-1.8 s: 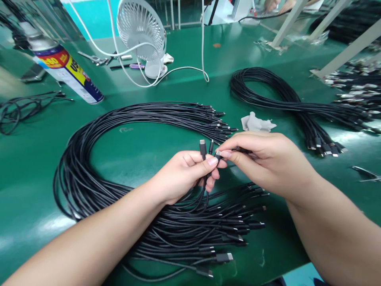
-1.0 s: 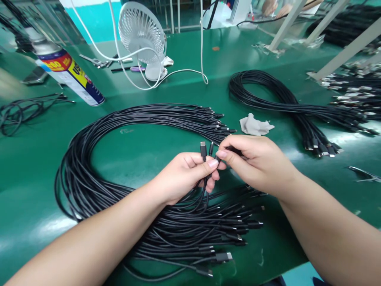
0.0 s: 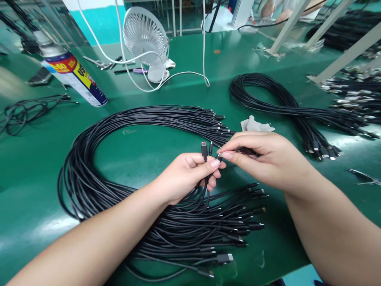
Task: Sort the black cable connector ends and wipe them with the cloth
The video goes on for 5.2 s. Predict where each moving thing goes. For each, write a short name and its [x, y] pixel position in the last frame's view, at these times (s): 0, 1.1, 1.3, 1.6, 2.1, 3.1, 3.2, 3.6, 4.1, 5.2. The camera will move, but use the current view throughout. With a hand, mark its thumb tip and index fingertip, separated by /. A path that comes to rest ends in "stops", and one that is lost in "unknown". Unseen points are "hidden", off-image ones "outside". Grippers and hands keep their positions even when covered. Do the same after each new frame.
thin black hand tool: [246, 151] [246, 152] [246, 152] [248, 147] [240, 153] [246, 154] [242, 154] [239, 148] [226, 159] hidden
left hand: [226, 161]/[226, 169] [229, 163]/[227, 170] [231, 164]/[225, 171] [227, 163]/[224, 170] [226, 163]/[228, 175] [234, 170]/[231, 180] [235, 172]/[228, 177] [228, 165]/[227, 168] [224, 162]/[224, 171] [227, 164]/[220, 170]
right hand: [225, 152]/[219, 157] [225, 152]/[221, 159] [223, 154]/[220, 159] [225, 149]/[223, 157] [220, 157]/[217, 162] [222, 159]/[225, 167] [222, 156]/[228, 167] [236, 150]/[228, 151] [237, 162]/[224, 161] [235, 161]/[220, 155]

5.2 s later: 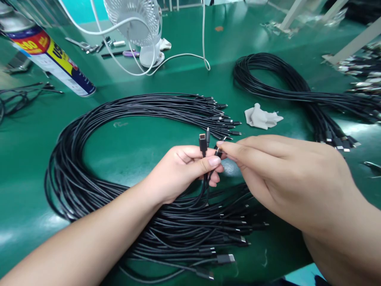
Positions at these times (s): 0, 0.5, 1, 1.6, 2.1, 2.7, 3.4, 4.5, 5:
thin black hand tool: hidden hidden hidden [249, 149] [251, 150] [253, 152] [258, 138] hidden hidden
left hand: [229, 161]/[221, 168] [228, 159]/[220, 169] [227, 158]/[226, 166] [228, 159]/[230, 165] [228, 161]/[230, 165] [232, 162]/[225, 169] [233, 162]/[230, 168] [229, 161]/[208, 157] [231, 166]/[206, 159]
right hand: [239, 157]/[221, 150] [242, 156]/[221, 148] [244, 155]/[224, 151] [227, 150]/[226, 160] [229, 150]/[224, 159] [233, 151]/[222, 157] [233, 137]/[234, 150] [232, 153]/[216, 148] [227, 154]/[217, 148]

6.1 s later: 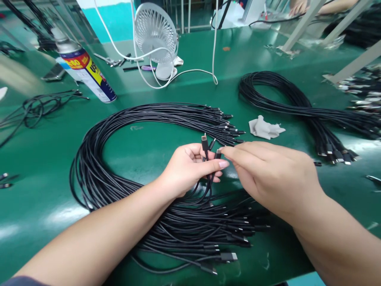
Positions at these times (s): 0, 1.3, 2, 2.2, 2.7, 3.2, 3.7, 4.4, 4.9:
small bunch of black USB cables: [211, 160] [217, 165] [214, 160] [215, 160] [216, 161] [213, 160] [216, 163] [215, 161] [219, 162]
thin black hand tool: hidden [243, 155] [249, 152] [240, 159] [249, 158] [248, 157] [248, 157] [257, 151] [265, 147]
left hand: [238, 169]/[214, 161] [244, 177]/[221, 169] [239, 168]/[222, 162] [238, 166]/[231, 161] [238, 169]/[230, 161] [235, 163]/[228, 157] [242, 179]/[228, 168] [233, 156]/[231, 162] [243, 168]/[234, 174]
right hand: [233, 156]/[224, 151] [228, 153]/[230, 166] [232, 155]/[232, 160] [228, 163]/[229, 167] [231, 159]/[228, 163] [230, 156]/[219, 141] [226, 153]/[224, 160] [230, 143]/[231, 151] [237, 142]/[234, 128]

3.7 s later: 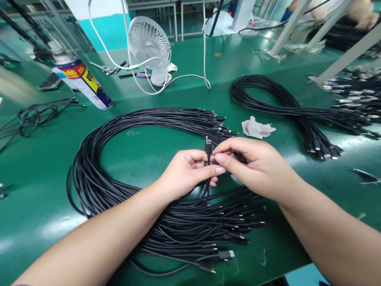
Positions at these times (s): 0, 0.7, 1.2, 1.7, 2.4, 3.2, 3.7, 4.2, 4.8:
small bunch of black USB cables: [210, 164] [210, 162] [213, 163] [214, 162] [209, 154] [206, 157] [203, 150] [205, 150] [207, 162]
grey wiping cloth: [257, 129] [257, 129] [257, 129] [257, 129] [257, 129] [257, 129] [257, 129] [254, 122] [220, 157]
thin black hand tool: [239, 156] [248, 151] [254, 147] [246, 150] [230, 153] [220, 153] [245, 161] [279, 173] [279, 173]
left hand: [234, 177]/[221, 168] [225, 156]/[225, 162] [235, 167]/[228, 174] [226, 158]/[225, 164] [220, 152]/[224, 154] [228, 162]/[207, 161] [213, 149]/[211, 153] [212, 144]/[211, 155] [219, 154]/[212, 176]
right hand: [218, 154]/[218, 160] [223, 144]/[225, 151] [228, 143]/[225, 130] [220, 149]/[222, 155] [227, 146]/[228, 142] [226, 155]/[214, 155] [244, 142]/[245, 140] [248, 112]/[245, 124] [211, 159]/[218, 160]

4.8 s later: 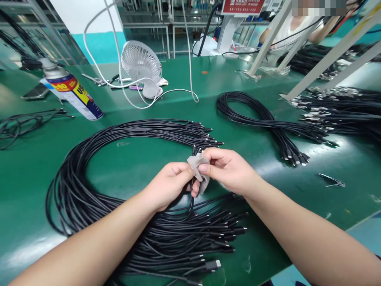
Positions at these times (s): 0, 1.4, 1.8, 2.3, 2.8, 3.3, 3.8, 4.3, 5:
small bunch of black USB cables: [193, 172] [195, 183] [197, 175] [194, 185] [198, 176] [197, 176] [196, 178] [196, 176] [196, 175]
grey wiping cloth: [199, 169] [202, 170] [213, 158] [203, 167] [209, 155] [206, 165] [202, 169] [202, 170] [208, 173]
left hand: [204, 165]/[199, 186] [209, 170]/[205, 183] [209, 173]/[207, 183] [209, 171]/[205, 181] [210, 173]/[209, 182] [211, 173]/[211, 183] [210, 177]/[204, 187] stops
right hand: [196, 170]/[203, 170] [196, 171]/[201, 173] [207, 143]/[210, 158] [198, 162]/[209, 168] [212, 147]/[213, 155] [203, 159]/[203, 162] [202, 169]/[205, 165] [207, 164]/[210, 173] [207, 161]/[216, 171]

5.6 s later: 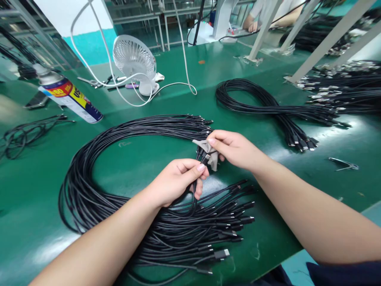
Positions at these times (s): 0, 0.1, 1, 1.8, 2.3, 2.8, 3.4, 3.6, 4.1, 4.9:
small bunch of black USB cables: [199, 168] [199, 166] [196, 169] [193, 170] [194, 167] [197, 168] [195, 167] [196, 166] [196, 164] [193, 162]
grey wiping cloth: [207, 153] [205, 154] [207, 158] [208, 162] [207, 155] [204, 155] [215, 149] [219, 144] [220, 132] [208, 156]
left hand: [211, 164]/[206, 178] [211, 164]/[206, 178] [211, 164]/[203, 170] [207, 161]/[206, 175] [211, 160]/[205, 170] [216, 164]/[204, 174] [212, 162]/[204, 172] [210, 160]/[205, 173] [208, 160]/[209, 174] [210, 162]/[202, 164]
right hand: [207, 138]/[211, 147] [202, 143]/[206, 152] [200, 161]/[202, 159] [199, 165]/[211, 162] [201, 152]/[211, 156] [206, 147]/[213, 156] [215, 137]/[219, 147] [216, 127]/[221, 141] [222, 123]/[222, 135] [201, 153]/[206, 156]

